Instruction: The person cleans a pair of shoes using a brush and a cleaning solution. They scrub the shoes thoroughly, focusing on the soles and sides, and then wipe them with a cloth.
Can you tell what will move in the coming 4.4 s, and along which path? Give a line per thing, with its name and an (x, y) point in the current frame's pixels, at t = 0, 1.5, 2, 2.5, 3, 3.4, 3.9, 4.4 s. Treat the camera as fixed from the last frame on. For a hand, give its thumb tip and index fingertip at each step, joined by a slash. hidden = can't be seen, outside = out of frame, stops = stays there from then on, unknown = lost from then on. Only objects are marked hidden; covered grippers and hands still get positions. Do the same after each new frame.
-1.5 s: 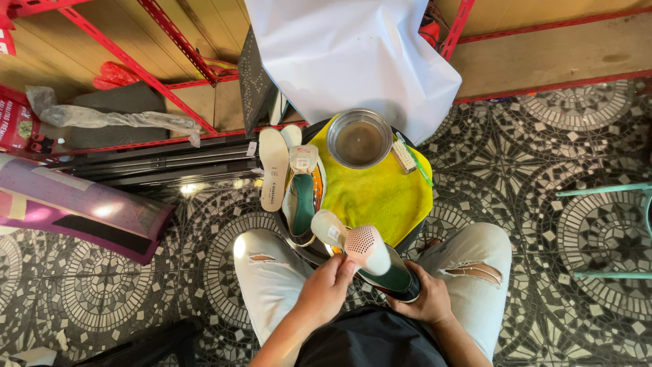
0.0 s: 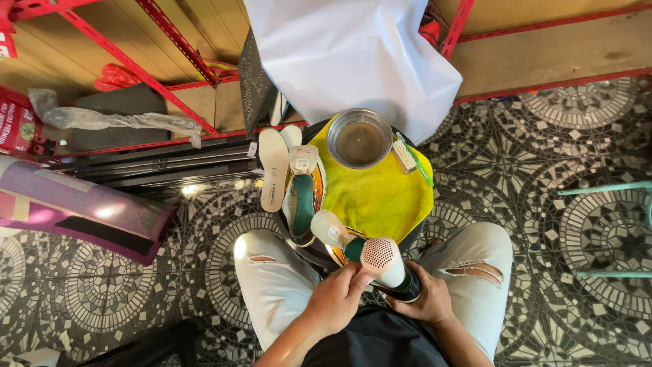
white and pink hair dryer: (382, 260) (368, 250) (366, 249) (356, 241) (343, 234) (385, 259) (385, 259) (368, 247)
left hand: (366, 272)/(361, 276) (356, 263)/(352, 266) (354, 263)/(351, 265) (346, 258)/(341, 262) (335, 252)/(332, 257) (370, 273)/(362, 277) (371, 271)/(363, 276) (357, 263)/(354, 266)

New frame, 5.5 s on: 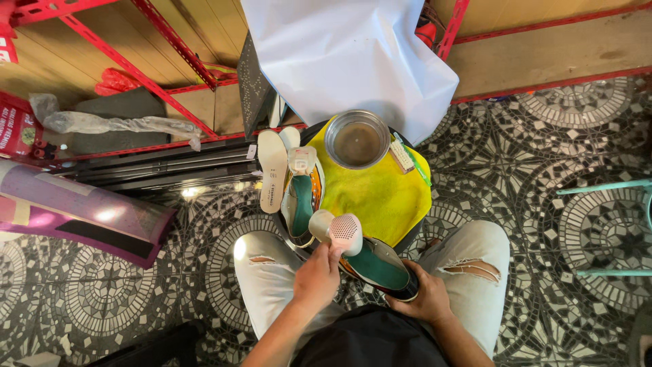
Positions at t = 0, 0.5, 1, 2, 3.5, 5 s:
white and pink hair dryer: (345, 234) (358, 242) (380, 256) (372, 252) (356, 242) (369, 253)
left hand: (338, 251)/(335, 256) (351, 257)/(346, 261) (368, 268)/(361, 275) (360, 266)/(355, 271) (349, 257)/(345, 262) (360, 272)/(349, 270)

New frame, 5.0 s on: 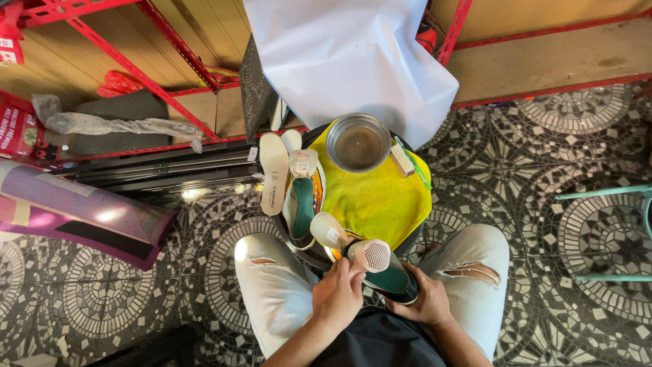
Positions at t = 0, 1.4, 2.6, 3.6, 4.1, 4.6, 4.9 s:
left hand: (360, 275)/(350, 273) (359, 274)/(348, 273) (359, 271)/(353, 274) (349, 261)/(354, 275) (354, 264)/(353, 270) stops

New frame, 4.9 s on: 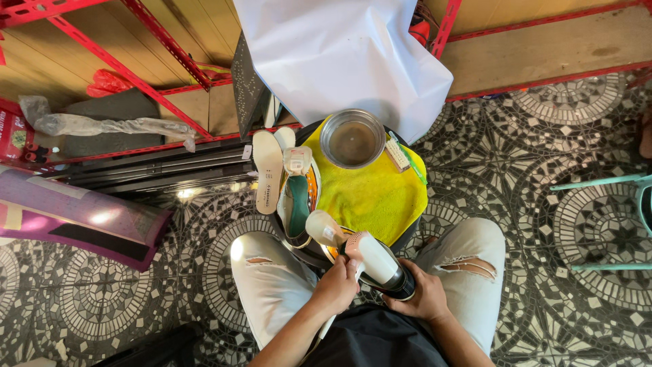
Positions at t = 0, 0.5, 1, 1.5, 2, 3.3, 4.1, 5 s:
white and pink hair dryer: (371, 258) (371, 258) (372, 258) (372, 258) (372, 257) (352, 250) (344, 249) (334, 254)
flame-print sneaker: (370, 263) (369, 263) (370, 264) (370, 264) (370, 264) (385, 238) (380, 240) (410, 237)
left hand: (354, 260)/(353, 270) (354, 260)/(357, 268) (354, 260)/(357, 269) (354, 260)/(355, 272) (355, 260)/(355, 271) (331, 264)/(334, 268) (322, 265)/(327, 272) (312, 279)/(315, 271)
right hand: (387, 299)/(399, 260) (386, 299)/(399, 261) (386, 299)/(399, 260) (386, 299)/(399, 260) (387, 299)/(399, 260) (393, 273)/(412, 258) (400, 248)/(379, 248) (396, 251)/(388, 239)

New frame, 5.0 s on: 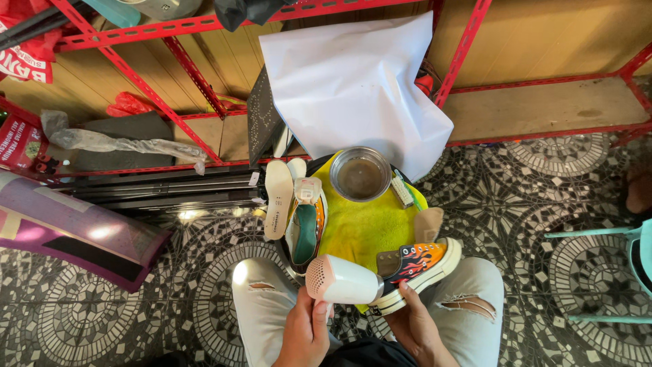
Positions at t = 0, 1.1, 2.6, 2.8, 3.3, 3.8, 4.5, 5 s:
white and pink hair dryer: (342, 281) (335, 277) (331, 280) (319, 265) (314, 262) (314, 263) (310, 262) (307, 263)
flame-print sneaker: (414, 270) (438, 274) (429, 274) (428, 275) (424, 276) stops
left hand: (320, 304)/(322, 297) (314, 297)/(319, 299) (307, 294)/(323, 297) (302, 284)/(313, 290) (298, 278)/(306, 289) (298, 279)/(309, 287) (293, 280)/(302, 288) (292, 278)/(301, 285)

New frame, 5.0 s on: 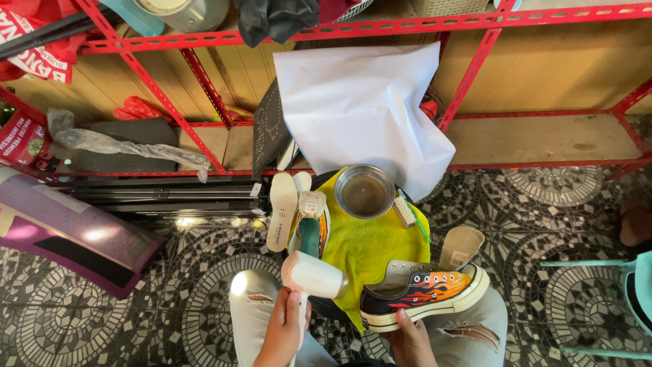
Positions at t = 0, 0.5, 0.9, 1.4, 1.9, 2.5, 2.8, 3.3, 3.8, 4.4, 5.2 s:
white and pink hair dryer: (312, 276) (308, 275) (309, 276) (316, 279) (325, 283) (322, 277) (334, 280) (332, 283) (335, 284) (334, 282) (346, 296)
flame-print sneaker: (424, 295) (426, 295) (430, 295) (431, 296) (429, 296) (429, 293) (429, 292) (428, 291) (429, 294) (430, 293) (414, 285)
left hand: (295, 291)/(304, 299) (292, 294)/(299, 302) (293, 299)/(299, 301) (300, 303)/(304, 304) (309, 304)/(310, 306) (308, 299)/(309, 295) (314, 300)/(319, 303) (315, 303)/(322, 310) (318, 305)/(326, 310) (317, 303)/(325, 306) (327, 315)/(322, 302)
right hand: (400, 310)/(393, 291) (394, 309)/(392, 292) (390, 307)/(392, 296) (386, 308)/(392, 293) (384, 306)/(388, 297) (387, 303)/(391, 296) (392, 301)/(396, 295) stops

